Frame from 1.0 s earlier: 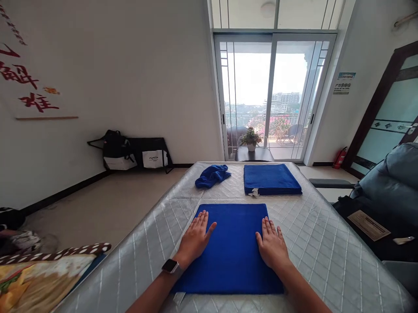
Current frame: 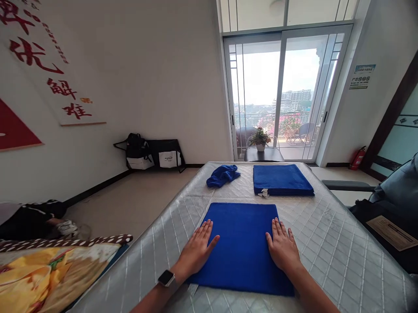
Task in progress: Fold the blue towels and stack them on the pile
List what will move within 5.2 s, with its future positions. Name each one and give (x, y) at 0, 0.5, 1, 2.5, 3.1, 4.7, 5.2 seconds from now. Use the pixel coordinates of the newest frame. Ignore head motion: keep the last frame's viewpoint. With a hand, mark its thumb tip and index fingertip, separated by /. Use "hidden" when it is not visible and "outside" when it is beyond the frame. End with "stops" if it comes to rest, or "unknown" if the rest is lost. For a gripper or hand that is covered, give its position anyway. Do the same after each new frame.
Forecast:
left hand: (218, 240)/(215, 223) (215, 240)/(211, 224) (214, 244)/(213, 226) (209, 276)/(203, 247) (212, 279)/(205, 250) unknown
right hand: (268, 236)/(273, 222) (269, 238)/(273, 223) (267, 255)/(275, 238) (270, 259)/(275, 239) (270, 288)/(278, 265) (271, 247)/(272, 230) (273, 244)/(272, 229)

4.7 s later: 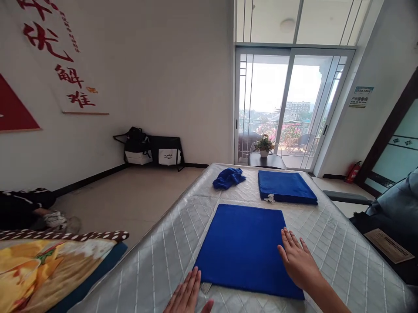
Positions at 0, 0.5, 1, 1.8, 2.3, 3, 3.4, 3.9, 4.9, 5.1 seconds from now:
right hand: (281, 251)/(281, 235) (282, 249)/(279, 234) (281, 246)/(283, 231) (278, 231)/(280, 219) (277, 229)/(280, 218) (279, 230)/(279, 219) (278, 229)/(280, 218) (277, 227)/(279, 216) (277, 221)/(278, 211) (278, 226)/(276, 213)

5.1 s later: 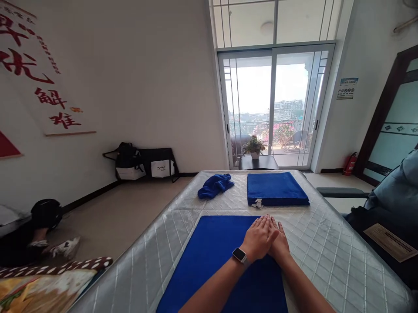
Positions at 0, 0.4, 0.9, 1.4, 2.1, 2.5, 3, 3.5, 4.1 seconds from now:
left hand: (274, 234)/(271, 219) (259, 230)/(254, 217) (216, 224)/(211, 215) (214, 223)/(210, 214) (237, 219)/(231, 212) (274, 228)/(272, 218) (240, 225)/(239, 217) (214, 227)/(216, 216) (215, 227)/(215, 216)

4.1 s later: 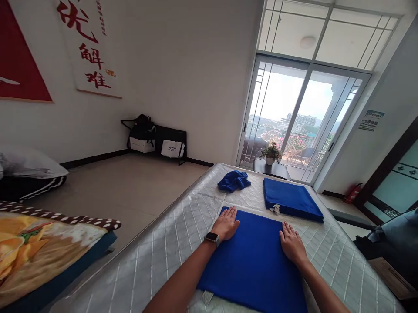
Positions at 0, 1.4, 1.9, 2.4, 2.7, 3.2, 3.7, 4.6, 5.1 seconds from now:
left hand: (239, 221)/(237, 211) (289, 242)/(287, 230) (261, 231)/(261, 220) (238, 221)/(234, 212) (234, 220)/(231, 210) (234, 220)/(230, 210) (234, 220)/(230, 210) (268, 231)/(264, 220) (284, 238)/(279, 225)
right hand: (281, 234)/(283, 224) (282, 246)/(282, 231) (281, 241)/(284, 230) (281, 241)/(283, 230) (280, 241)/(283, 230) (280, 240)/(283, 229) stops

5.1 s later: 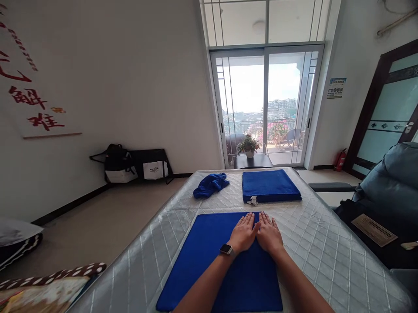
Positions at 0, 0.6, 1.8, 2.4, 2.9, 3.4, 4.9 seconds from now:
left hand: (258, 226)/(255, 215) (208, 227)/(204, 217) (208, 226)/(203, 217) (256, 252)/(253, 233) (204, 251)/(201, 234) (205, 250)/(200, 235) (191, 276)/(190, 251)
right hand: (257, 226)/(259, 214) (256, 225)/(260, 214) (255, 237)/(260, 223) (257, 238)/(261, 224) unknown

